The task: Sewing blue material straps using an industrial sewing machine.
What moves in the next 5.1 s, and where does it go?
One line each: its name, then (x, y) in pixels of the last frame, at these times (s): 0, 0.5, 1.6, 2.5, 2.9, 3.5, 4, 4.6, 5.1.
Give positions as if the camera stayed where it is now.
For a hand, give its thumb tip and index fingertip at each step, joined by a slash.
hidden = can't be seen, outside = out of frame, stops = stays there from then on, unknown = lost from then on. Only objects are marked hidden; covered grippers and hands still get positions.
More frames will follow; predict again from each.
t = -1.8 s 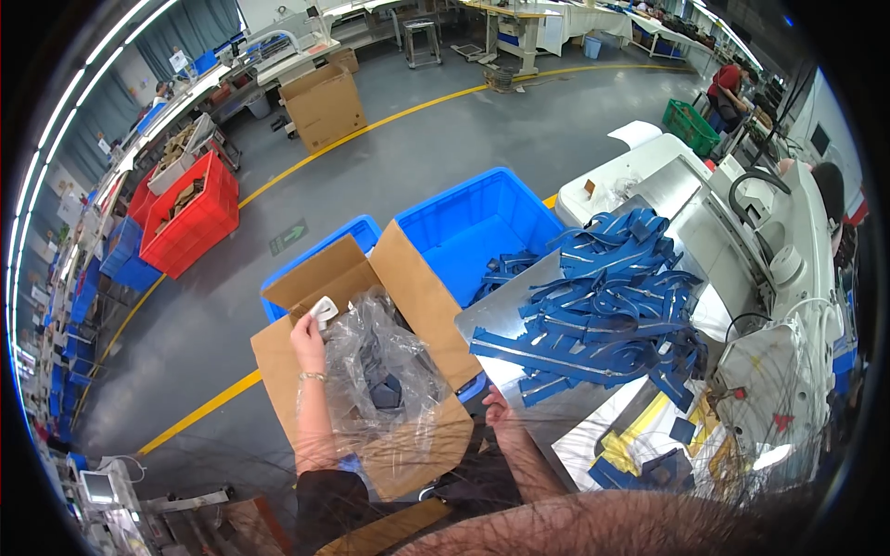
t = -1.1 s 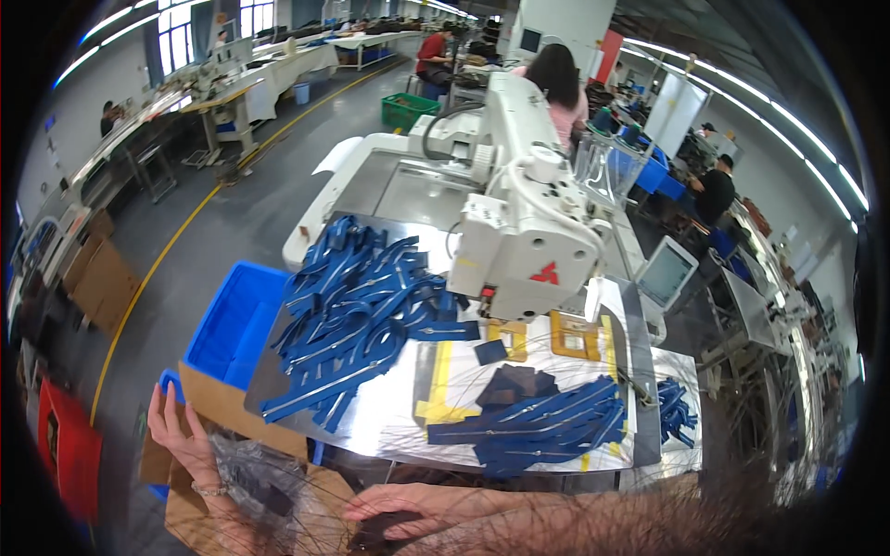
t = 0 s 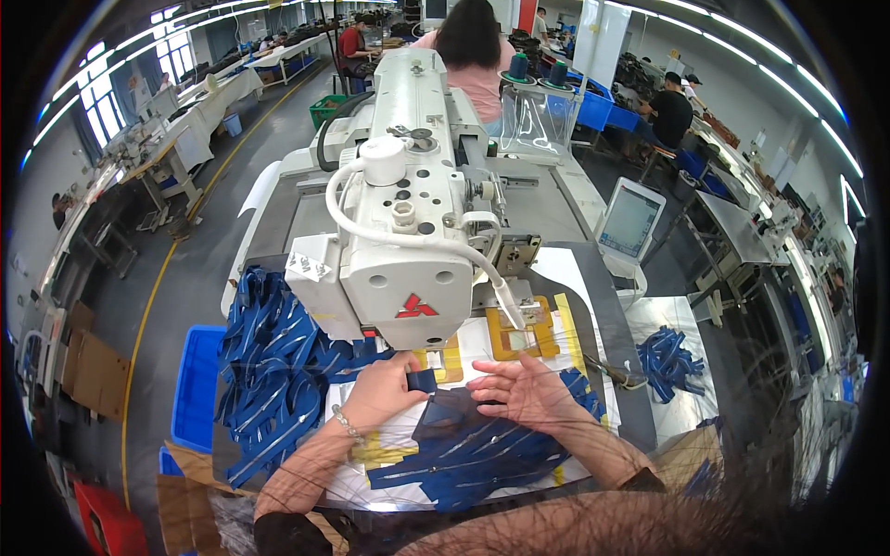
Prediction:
small stack of dark blue fabric patches: (421, 381) (444, 400) (432, 389) (434, 390) stops
left hand: (427, 396)/(414, 372) (429, 427)/(429, 418) (432, 391)/(419, 390) (434, 396)/(420, 394) (429, 398)/(420, 397) (430, 398)/(412, 403) (424, 396)/(412, 392) (426, 400)/(418, 397) (430, 410)/(421, 407)
right hand: (520, 350)/(475, 367) (459, 393)/(452, 387) (443, 406)/(446, 391) (439, 400)/(444, 397) (441, 399)/(445, 396) (440, 399)/(443, 397) (439, 400)/(443, 398) (437, 408)/(441, 403) (437, 414)/(442, 408)

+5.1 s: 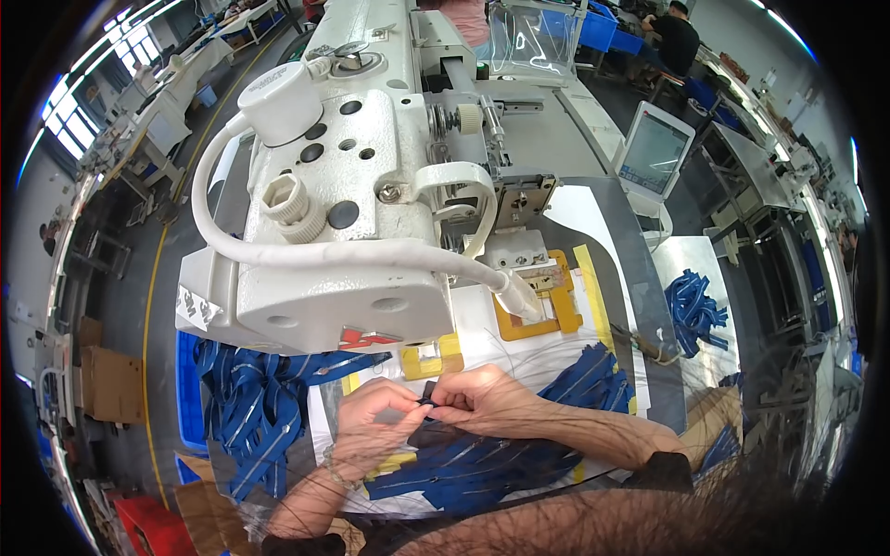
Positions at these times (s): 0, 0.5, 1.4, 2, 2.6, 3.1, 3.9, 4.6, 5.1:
small stack of dark blue fabric patches: (428, 393) (426, 398) (428, 396) (428, 389) (427, 392) (423, 385) hidden hidden (384, 356)
small dark blue fabric tab: hidden hidden hidden hidden hidden (429, 392) (436, 342) (429, 351) (428, 352)
left hand: (426, 410)/(414, 408) (426, 411)/(412, 408) (428, 405)/(410, 407) (430, 404)/(420, 411) (425, 392)/(410, 402) (420, 382)/(405, 394) (426, 398)/(424, 346) (417, 403)/(416, 350) (383, 410)/(385, 365)
right hand: (434, 415)/(441, 406) (433, 411)/(440, 410) (431, 408)/(440, 408) (436, 399)/(445, 398) (433, 402)/(442, 402) (429, 385)/(439, 391) (437, 341)/(447, 351) (474, 359)/(450, 348) (463, 362)/(448, 343)

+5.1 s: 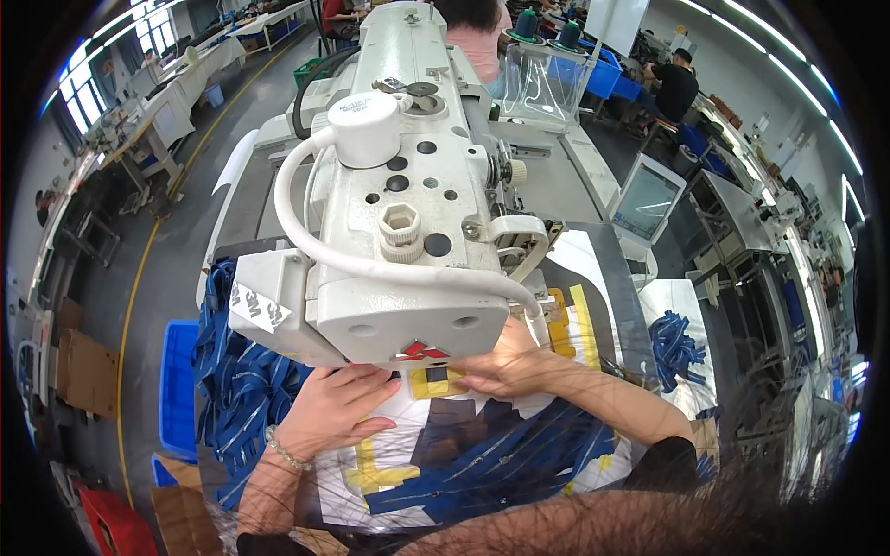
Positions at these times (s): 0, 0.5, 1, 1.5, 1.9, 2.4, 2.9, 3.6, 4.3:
blue zipper strap: hidden hidden hidden (500, 430) (477, 363) (484, 358) hidden hidden hidden
left hand: (389, 427)/(395, 383) (390, 415)/(396, 385) (394, 413)/(401, 389) (393, 411)/(399, 388) (394, 411)/(401, 387) (397, 414)/(406, 391) (424, 435)/(430, 401) (451, 473)/(458, 406) (452, 467)/(453, 400)
right hand: (465, 385)/(453, 367) (472, 390)/(454, 368) (502, 465)/(484, 449) (498, 446)/(495, 430) (491, 352)/(489, 350) (445, 314)/(449, 289) (484, 406)/(468, 372) (500, 384)/(487, 375) (503, 384)/(489, 376)

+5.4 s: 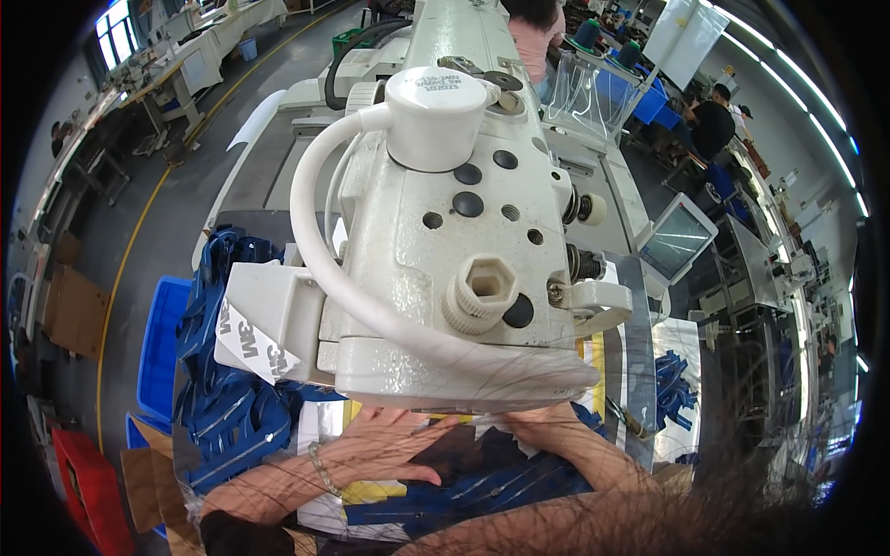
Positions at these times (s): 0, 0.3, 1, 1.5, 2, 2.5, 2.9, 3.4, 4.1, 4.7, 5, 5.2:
left hand: (437, 485)/(451, 420) (432, 486)/(446, 423) (437, 484)/(450, 418) (443, 481)/(456, 419) (449, 475)/(456, 417) (405, 431)/(416, 400) (412, 423)/(425, 397) (418, 421)/(434, 394) (420, 418)/(438, 393) (415, 417)/(420, 387) (413, 419)/(428, 380) (414, 418)/(432, 381)
right hand: (506, 407)/(489, 398) (504, 408)/(486, 398) (505, 408)/(487, 395) (505, 413)/(493, 403) (492, 419)/(477, 402) (487, 414)/(469, 406) (476, 419)/(471, 405) (478, 417)/(474, 404) (476, 420)/(454, 399) stops

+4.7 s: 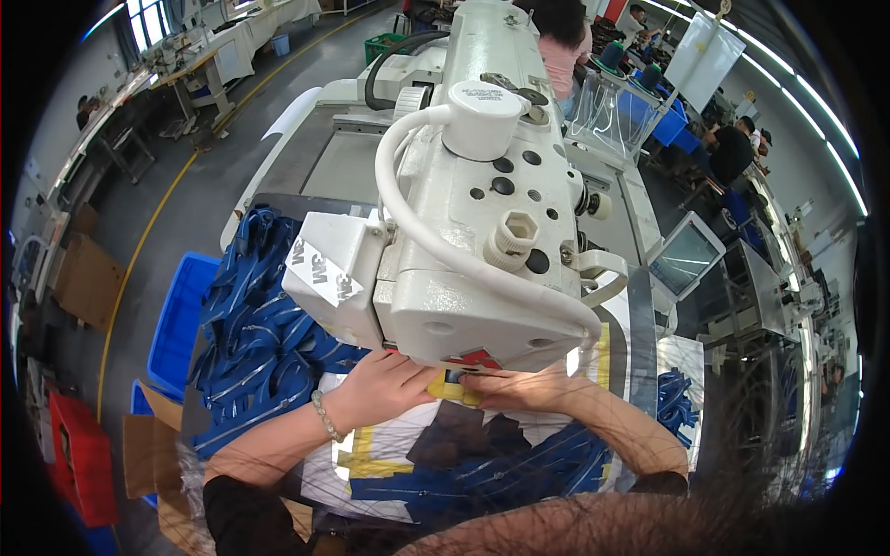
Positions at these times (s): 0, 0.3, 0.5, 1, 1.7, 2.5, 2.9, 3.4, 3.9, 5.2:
blue zipper strap: (456, 375) (457, 375) (458, 376) (463, 374) (478, 376) (473, 373) (474, 372) (472, 372) (470, 371) hidden
left hand: (428, 399)/(436, 369) (426, 401)/(444, 364) (426, 401)/(448, 364) (431, 396)/(448, 367) (429, 395)/(447, 368) (428, 391)/(445, 365) (428, 391)/(445, 368) (428, 391)/(445, 366) (425, 390)/(442, 365) (433, 370)/(434, 336)
right hand: (489, 406)/(473, 385) (489, 406)/(470, 385) (489, 407)/(468, 385) (487, 405)/(474, 386) (489, 405)/(479, 385) (489, 399)/(478, 379) (489, 399)/(478, 379) (488, 399)/(477, 378) (485, 398)/(474, 379) (484, 383)/(482, 362)

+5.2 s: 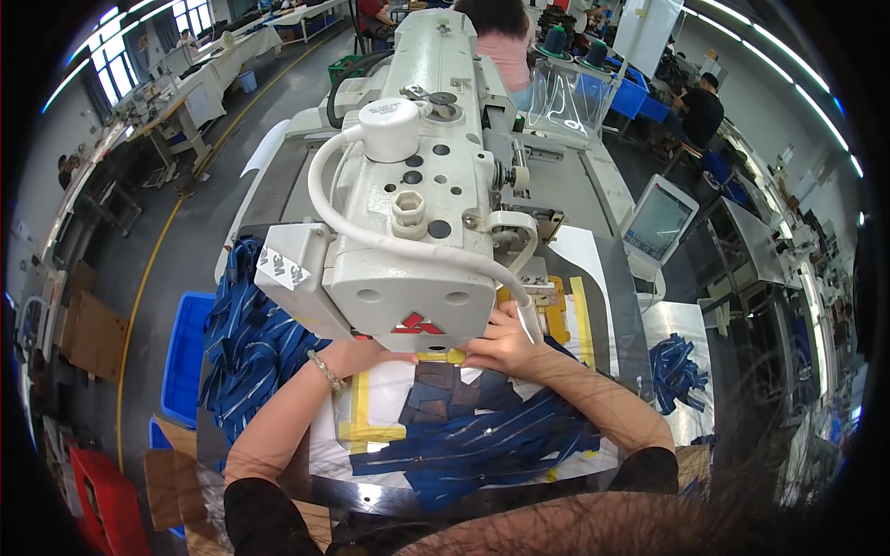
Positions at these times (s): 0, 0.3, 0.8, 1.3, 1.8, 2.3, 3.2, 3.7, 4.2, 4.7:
small stack of dark blue fabric patches: hidden hidden (395, 364) (389, 371) (397, 374) (405, 376) (353, 347) stops
blue zipper strap: hidden hidden (467, 362) (474, 360) (475, 372) (578, 382) hidden hidden hidden hidden
left hand: (419, 363)/(417, 332) (420, 366)/(412, 332) (412, 392)/(394, 346) (404, 384)/(390, 358) (393, 371)/(390, 366) (410, 388)/(401, 368) (277, 307)/(269, 303) (207, 321)/(190, 289) (339, 440)/(334, 409) (404, 489)/(401, 461)
right hand: (469, 369)/(463, 349) (469, 369)/(460, 350) (473, 339)/(484, 313) (499, 363)/(497, 343) (506, 385)/(502, 384) (590, 395)/(589, 389) (272, 444)/(269, 415) (259, 455)/(252, 415) (491, 412)/(483, 391) (503, 420)/(494, 399)

